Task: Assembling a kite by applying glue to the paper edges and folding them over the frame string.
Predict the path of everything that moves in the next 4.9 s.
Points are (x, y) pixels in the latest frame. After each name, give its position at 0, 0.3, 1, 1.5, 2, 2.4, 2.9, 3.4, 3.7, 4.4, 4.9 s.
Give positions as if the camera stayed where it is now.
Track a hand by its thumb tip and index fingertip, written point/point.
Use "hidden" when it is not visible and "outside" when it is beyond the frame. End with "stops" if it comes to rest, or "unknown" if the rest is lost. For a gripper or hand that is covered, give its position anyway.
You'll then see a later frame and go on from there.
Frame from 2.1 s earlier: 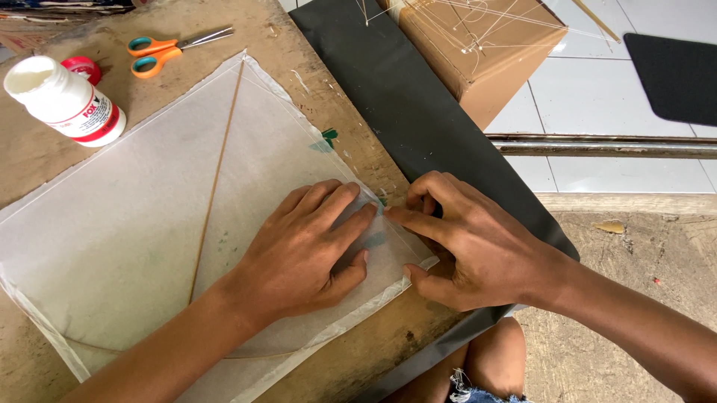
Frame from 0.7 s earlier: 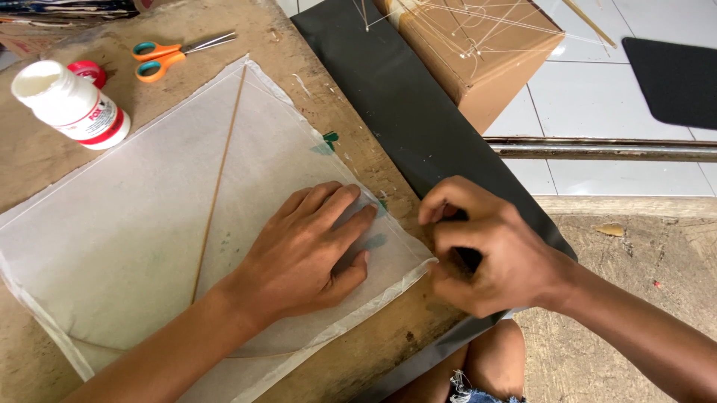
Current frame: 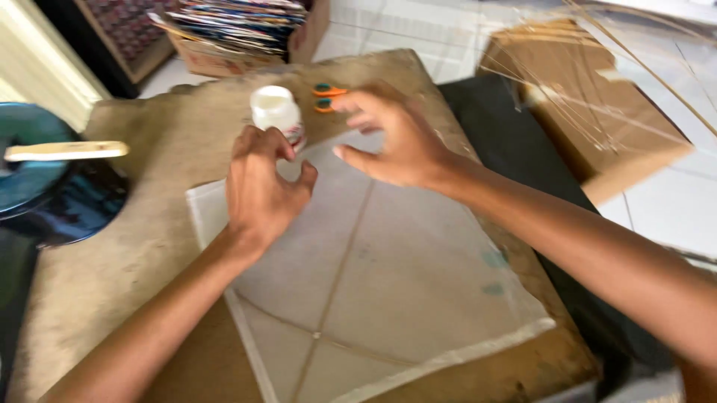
white paper kite with bamboo frame: (342, 274) (342, 274) (342, 274) (342, 274) (346, 269) (359, 264) stops
left hand: (305, 169)/(289, 163) (285, 138)/(250, 115) (294, 138)/(251, 115) (426, 246)/(420, 230) (514, 333)/(503, 298) (516, 327)/(510, 295) (504, 309)/(509, 294) (505, 311)/(512, 293) (514, 329)/(514, 292) (514, 323)/(512, 294) (513, 322)/(509, 294)
right hand: (341, 150)/(334, 105) (276, 126)/(272, 105) (286, 125)/(277, 104) (479, 235)/(458, 219) (572, 335)/(542, 301) (565, 339)/(534, 296) (577, 342)/(556, 308) (579, 331)/(540, 301) (578, 336)/(537, 293) (586, 344)/(557, 318) (590, 344)/(559, 314)

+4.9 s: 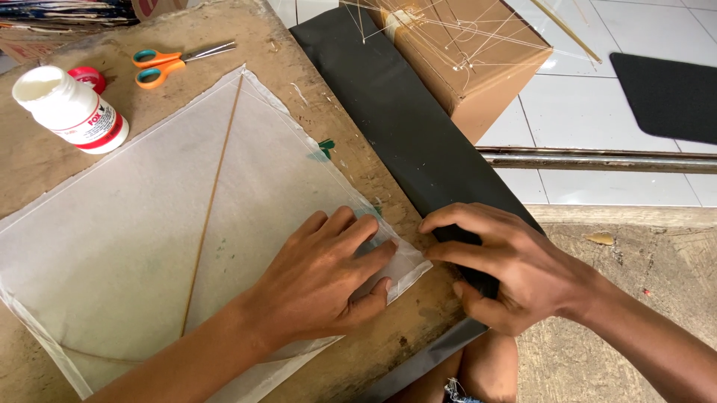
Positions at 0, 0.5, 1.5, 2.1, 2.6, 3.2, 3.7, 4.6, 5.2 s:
left hand: (389, 280)/(385, 250) (400, 294)/(387, 250) (399, 299)/(388, 252) (398, 296)/(387, 254) (395, 296)/(383, 256) (396, 298)/(386, 252) (397, 297)/(386, 254) (261, 223)/(255, 222) (212, 100)/(214, 91)
right hand: (461, 281)/(430, 259) (462, 287)/(432, 277) (461, 291)/(428, 273) (466, 292)/(425, 274) (464, 290)/(415, 275) (462, 282)/(421, 275) (464, 276)/(430, 270) (391, 231)/(376, 221) (251, 89)/(233, 83)

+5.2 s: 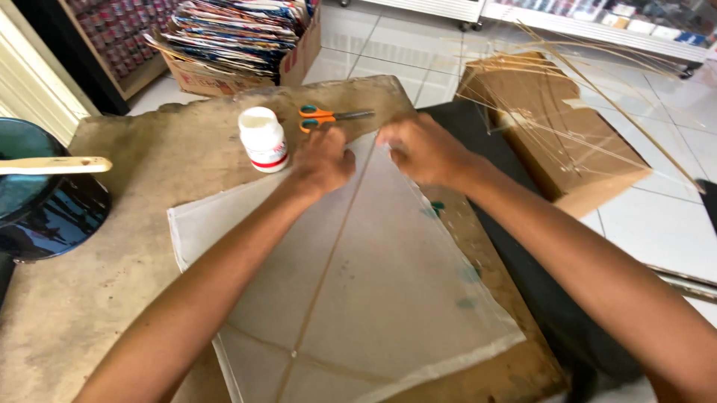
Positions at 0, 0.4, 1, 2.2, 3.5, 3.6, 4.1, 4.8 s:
white paper kite with bamboo frame: (319, 289) (321, 285) (321, 282) (331, 305) (272, 353) (271, 351) (254, 348) (262, 350)
left hand: (348, 149)/(347, 142) (348, 144)/(348, 140) (355, 144)/(358, 145) (332, 142)/(336, 140) (194, 184)/(200, 192) (184, 186)/(192, 192) (146, 198)/(157, 212) (303, 237)/(306, 190)
right hand: (389, 149)/(376, 142) (366, 139)/(356, 135) (369, 133)/(349, 111) (344, 132)/(338, 97) (349, 244)/(326, 169) (349, 243)/(321, 173) (377, 251)/(326, 190) (382, 234)/(339, 179)

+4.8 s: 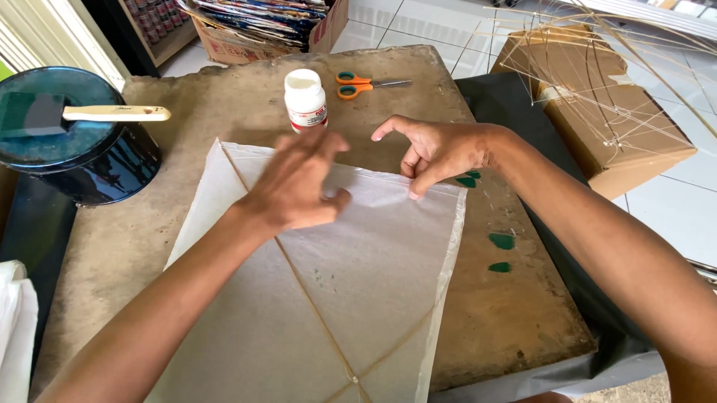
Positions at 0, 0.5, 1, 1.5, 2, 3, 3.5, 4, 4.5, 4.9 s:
white paper kite with bamboo frame: (305, 293) (312, 280) (308, 285) (314, 286) (316, 291) (315, 293) (316, 296) (310, 298) (313, 295) (314, 294)
left hand: (342, 195)/(346, 150) (352, 194)/(363, 159) (325, 200)/(337, 159) (365, 180)/(356, 158) (381, 182)/(384, 163) (410, 178)/(417, 159) (413, 180)/(419, 161) (410, 172)/(411, 153) stops
right hand: (417, 197)/(376, 142) (418, 187)/(380, 127) (394, 171)/(355, 118) (427, 175)/(399, 121) (433, 167)/(405, 123) (438, 170)/(410, 128) (440, 173)/(411, 126) (439, 168)/(413, 125) (432, 167)/(413, 123) (431, 169)/(411, 126)

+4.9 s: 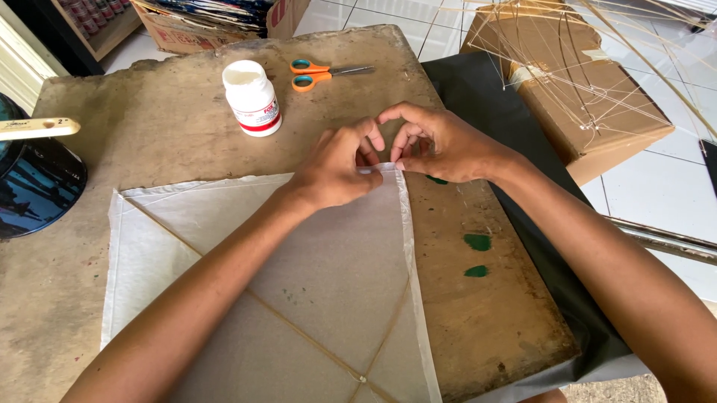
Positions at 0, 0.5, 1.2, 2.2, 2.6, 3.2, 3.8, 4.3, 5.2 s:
white paper kite with bamboo frame: (280, 317) (281, 315) (281, 317) (283, 310) (286, 311) (295, 302) (323, 293) (323, 290) (313, 280)
left hand: (380, 176)/(382, 153) (377, 173)/(381, 156) (374, 177)/(376, 164) (339, 179)/(343, 156) (316, 183)/(325, 159) (284, 181)/(295, 159) (255, 183)/(269, 156) (231, 185)/(241, 155) (164, 186)/(174, 161)
right hand: (401, 168)/(376, 120) (401, 169)/(375, 129) (403, 169)/(376, 127) (397, 173)/(372, 133) (370, 174)/(344, 133) (356, 174)/(327, 131) (374, 159)/(349, 125) (270, 182)/(242, 131) (194, 186)/(179, 142)

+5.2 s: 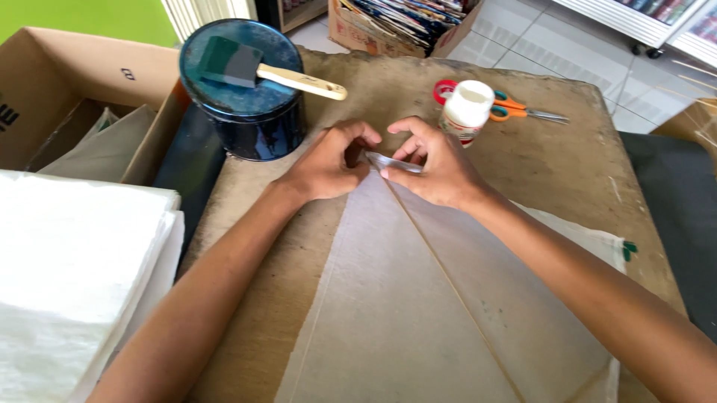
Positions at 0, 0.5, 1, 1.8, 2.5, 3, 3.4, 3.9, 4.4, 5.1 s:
left hand: (365, 165)/(379, 147) (362, 167)/(377, 152) (364, 163)/(375, 153) (361, 151)/(369, 152) (361, 155)/(371, 154) (363, 153)/(374, 152) (364, 155)/(375, 150) (362, 155)/(373, 154) (362, 155)/(366, 157) (354, 159)/(366, 169)
right hand: (385, 173)/(387, 133) (375, 174)/(378, 134) (381, 162)/(373, 127) (385, 153)/(373, 120) (370, 169)/(368, 126) (372, 168)/(371, 128) (372, 170)/(372, 131) (374, 172)/(375, 134) (376, 172)/(377, 137) (378, 172)/(359, 137)

